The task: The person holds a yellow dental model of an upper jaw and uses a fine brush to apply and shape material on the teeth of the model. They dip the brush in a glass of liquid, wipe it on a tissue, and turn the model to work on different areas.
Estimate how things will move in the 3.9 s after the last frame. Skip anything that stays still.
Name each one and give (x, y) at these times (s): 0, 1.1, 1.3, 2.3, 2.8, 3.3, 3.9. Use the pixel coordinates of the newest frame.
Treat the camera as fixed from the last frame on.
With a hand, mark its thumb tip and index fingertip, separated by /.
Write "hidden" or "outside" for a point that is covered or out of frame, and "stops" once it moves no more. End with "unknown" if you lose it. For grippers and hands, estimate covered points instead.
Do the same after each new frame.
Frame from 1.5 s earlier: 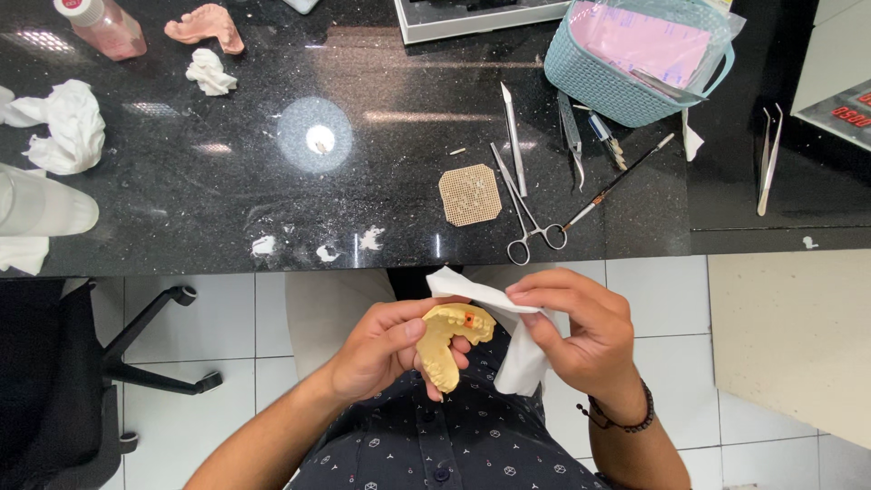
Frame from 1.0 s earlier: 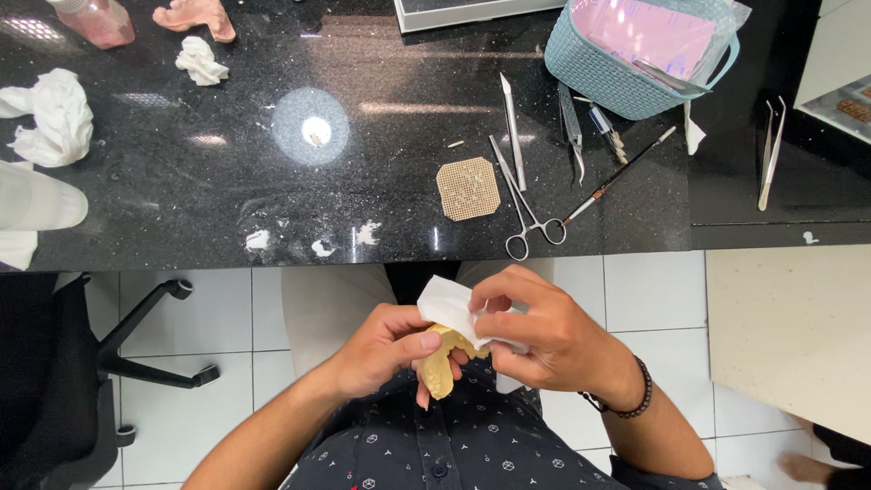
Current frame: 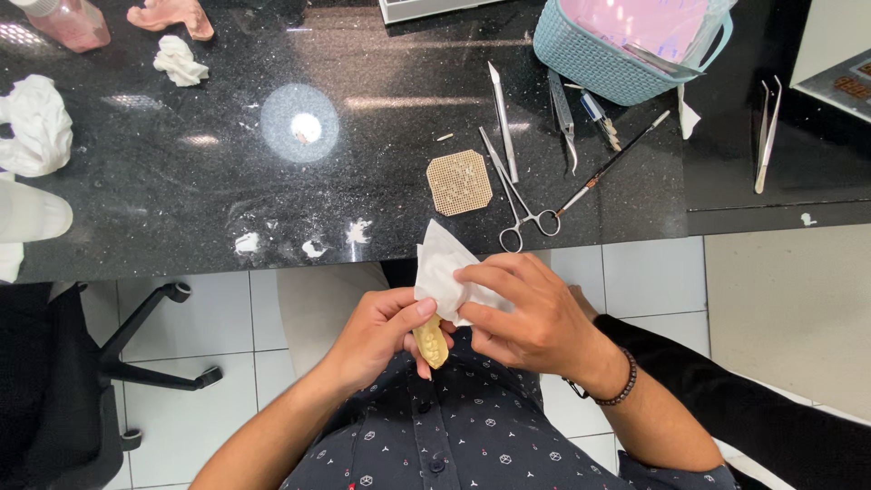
yellow dental model: (431, 340) (423, 331) (426, 328) (416, 319) (374, 322) (368, 316) (387, 295)
large white tissue: (449, 272) (461, 316) (462, 307) (718, 172) stops
shallow white instrument case: (442, 7) (442, 7) (442, 7) (442, 7) outside outside outside
left hand: (426, 301)/(449, 314) (401, 291)/(445, 318) (402, 288)/(448, 309) (384, 292)/(435, 283) (339, 303)/(390, 283) (330, 299)/(381, 275) (349, 282)/(400, 253)
right hand: (477, 324)/(470, 308) (477, 318)/(461, 307) (487, 302)/(472, 289) (505, 171)/(513, 164) (391, 4)/outside (397, 6)/outside (542, 246)/(547, 231)

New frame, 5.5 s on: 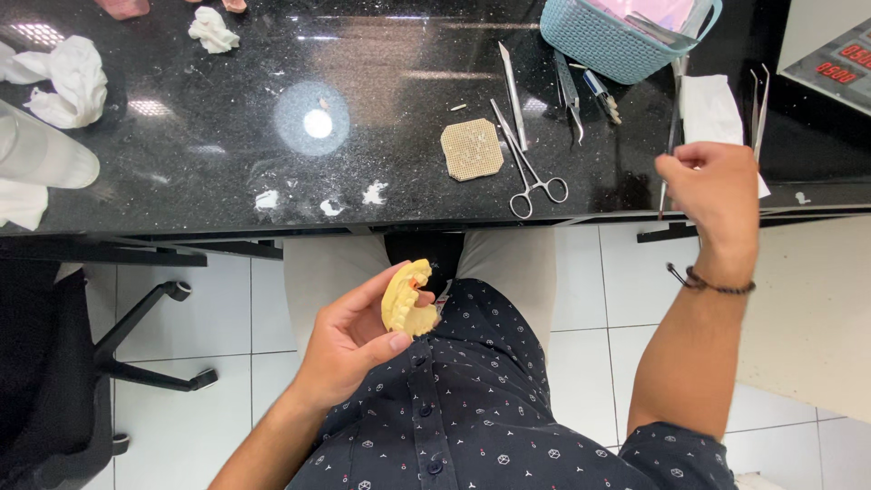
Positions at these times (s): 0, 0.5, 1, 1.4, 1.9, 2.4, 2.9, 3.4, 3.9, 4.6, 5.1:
yellow dental model: (407, 299) (438, 316) (439, 312) (439, 310) (441, 310) (445, 319) (450, 325) (453, 329) (451, 328) stops
fine black-handled brush: (671, 140) (569, 376) (559, 392) (551, 394) (547, 395) (575, 349) (595, 344) (602, 356) (593, 375) (572, 378) (575, 381)
left hand: (406, 336)/(408, 264) (436, 353)/(435, 270) (449, 360)/(434, 273) (455, 354)/(437, 272) (457, 355)/(438, 272) (457, 366)/(445, 280) (460, 368)/(457, 290) (458, 371)/(464, 308) (443, 358)/(454, 281) (436, 351)/(453, 282) (438, 349)/(449, 277)
right hand: (665, 161)/(670, 156) (504, 342)/(524, 332) (490, 350)/(507, 340) (487, 353)/(501, 343) (484, 352)/(497, 342) (506, 335)/(516, 326) (522, 342)/(530, 337) (526, 357)/(535, 348) (525, 350)/(540, 338) (502, 349)/(516, 337) (506, 343)/(522, 333)

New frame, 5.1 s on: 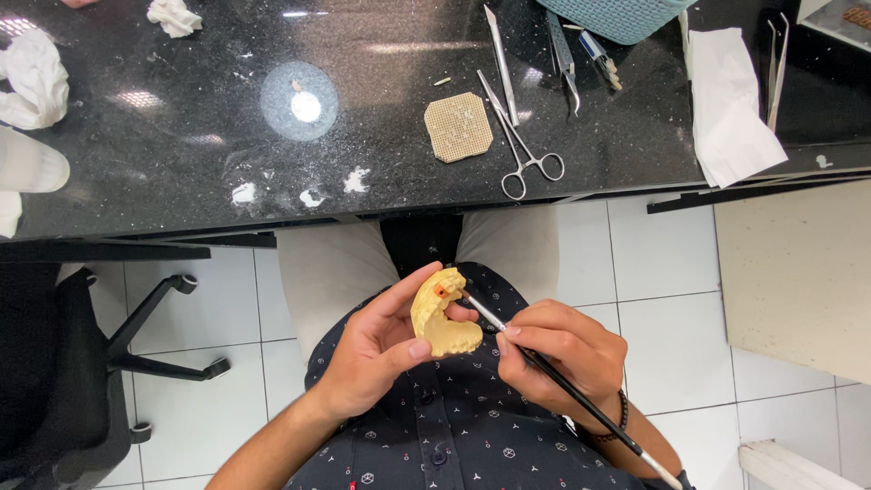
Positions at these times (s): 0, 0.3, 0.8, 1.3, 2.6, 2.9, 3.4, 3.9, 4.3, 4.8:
yellow dental model: (441, 313) (439, 305) (441, 297) (436, 291) (436, 295) (437, 295) (437, 300) (436, 299) (423, 301) (433, 307)
fine black-handled brush: (565, 384) (565, 387) (559, 378) (524, 387) (524, 389) (536, 385) (556, 373) (589, 365) (554, 350) (549, 359)
left hand: (428, 343)/(440, 265) (441, 348)/(432, 264) (456, 342)/(439, 263) (450, 324)/(435, 264) (453, 332)/(436, 265) (455, 335)/(437, 268) (453, 338)/(437, 265) (442, 338)/(435, 258) (394, 285)/(441, 260) (406, 297)/(446, 266)
right hand: (500, 334)/(514, 325) (499, 340)/(514, 330) (504, 330)/(520, 321) (476, 332)/(486, 324) (477, 335)/(482, 330) (480, 334)/(490, 326) (490, 340)/(500, 328) (519, 362)/(527, 351) (505, 324)/(506, 309) (489, 330)/(493, 315)

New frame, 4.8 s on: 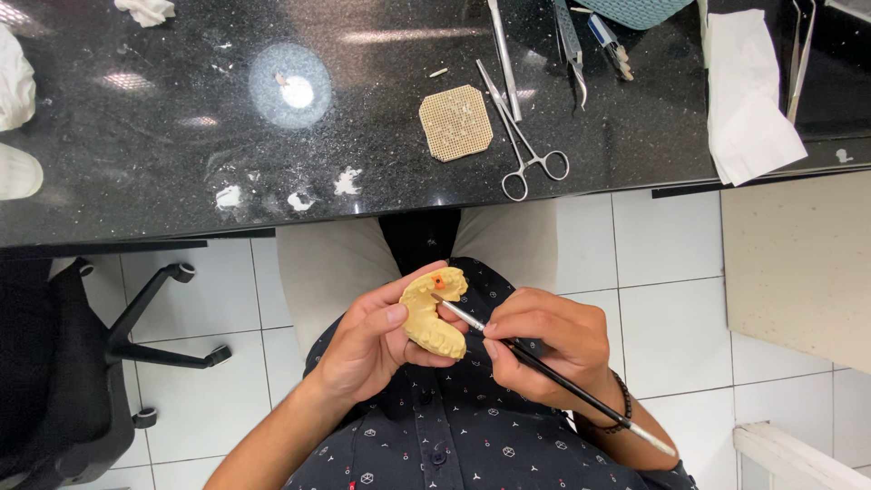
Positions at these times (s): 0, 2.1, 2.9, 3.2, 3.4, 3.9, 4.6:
yellow dental model: (429, 312) (346, 238) (336, 240) (364, 233) (406, 229) (408, 229) (374, 230)
fine black-handled brush: (548, 372) outside outside outside (821, 179) (830, 152) outside
small folded white tissue: (704, 34) (704, 34) (704, 34) (704, 34) (704, 34) (704, 34) outside
left hand: (400, 304)/(443, 266) (318, 255)/(336, 198) (313, 261)/(328, 204) (342, 250)/(355, 193) (388, 247)/(400, 187) (390, 250)/(398, 187) (355, 247)/(361, 184)
right hand: (487, 339)/(491, 326) outside outside outside (861, 173)/(834, 166) (851, 147)/(834, 147) outside

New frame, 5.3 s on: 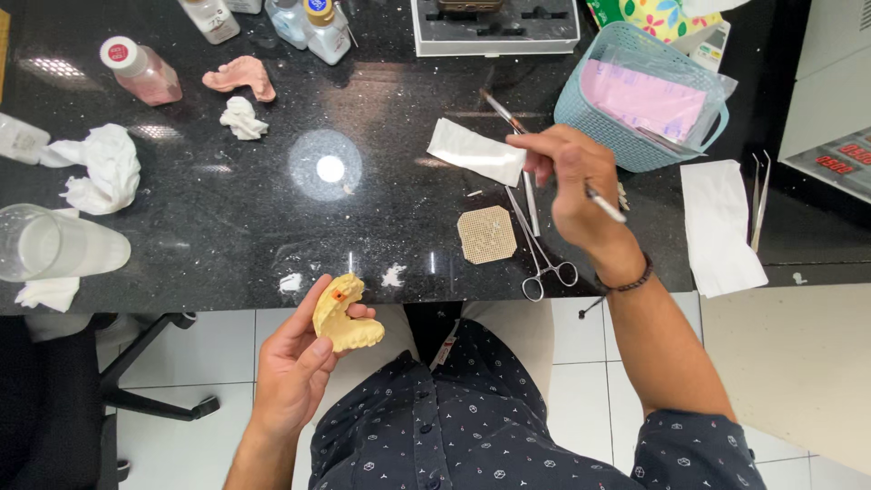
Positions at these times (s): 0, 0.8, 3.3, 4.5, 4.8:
yellow dental model: (343, 314) (364, 317) hidden (464, 391) (462, 386)
fine black-handled brush: (551, 154) (528, 219) (673, 369) (679, 404) (650, 424)
left hand: (327, 336)/(329, 278) (352, 345)/(353, 279) outside/(510, 464) (442, 419)/(475, 338) (437, 401)/(468, 331)
right hand: (554, 145)/(516, 145) (525, 232)/(507, 220) (645, 345)/(644, 348) (622, 405)/(618, 372) (558, 415)/(571, 377)

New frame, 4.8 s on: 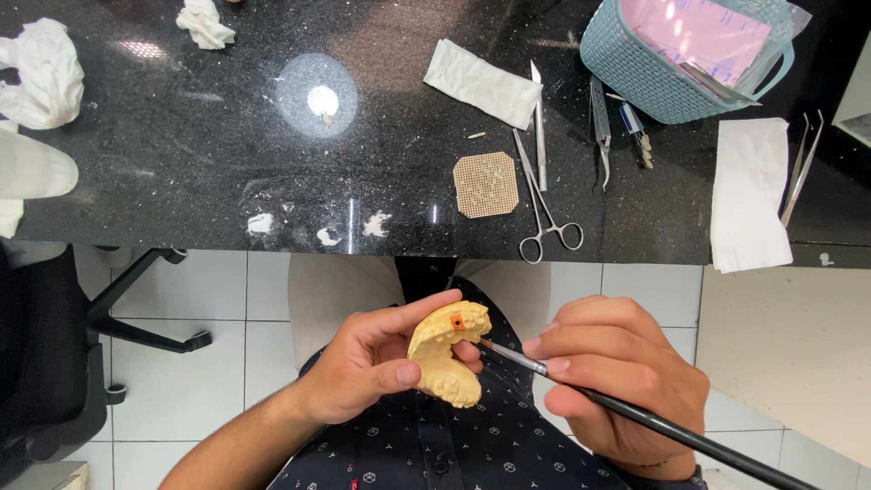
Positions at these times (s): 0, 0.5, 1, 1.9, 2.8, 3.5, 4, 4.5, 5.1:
yellow dental model: (444, 351) (444, 347) (447, 347) (450, 347) (444, 362) (428, 320) (419, 295) (384, 290) (410, 298)
fine black-handled brush: (653, 422) (627, 411) (614, 409) (639, 413) (710, 359) (714, 308) (679, 337) (667, 323) (589, 327)
left hand: (413, 367)/(456, 292) (418, 361)/(456, 290) (427, 372)/(457, 292) (438, 382)/(458, 294) (417, 383)/(458, 302) unknown
right hand: (546, 401)/(566, 358) (484, 364)/(518, 335) (473, 356)/(500, 330) (485, 362)/(511, 340) (627, 356)/(618, 345) (658, 305)/(642, 313) (620, 283)/(624, 300) (661, 287)/(585, 288) (529, 287)/(541, 282)

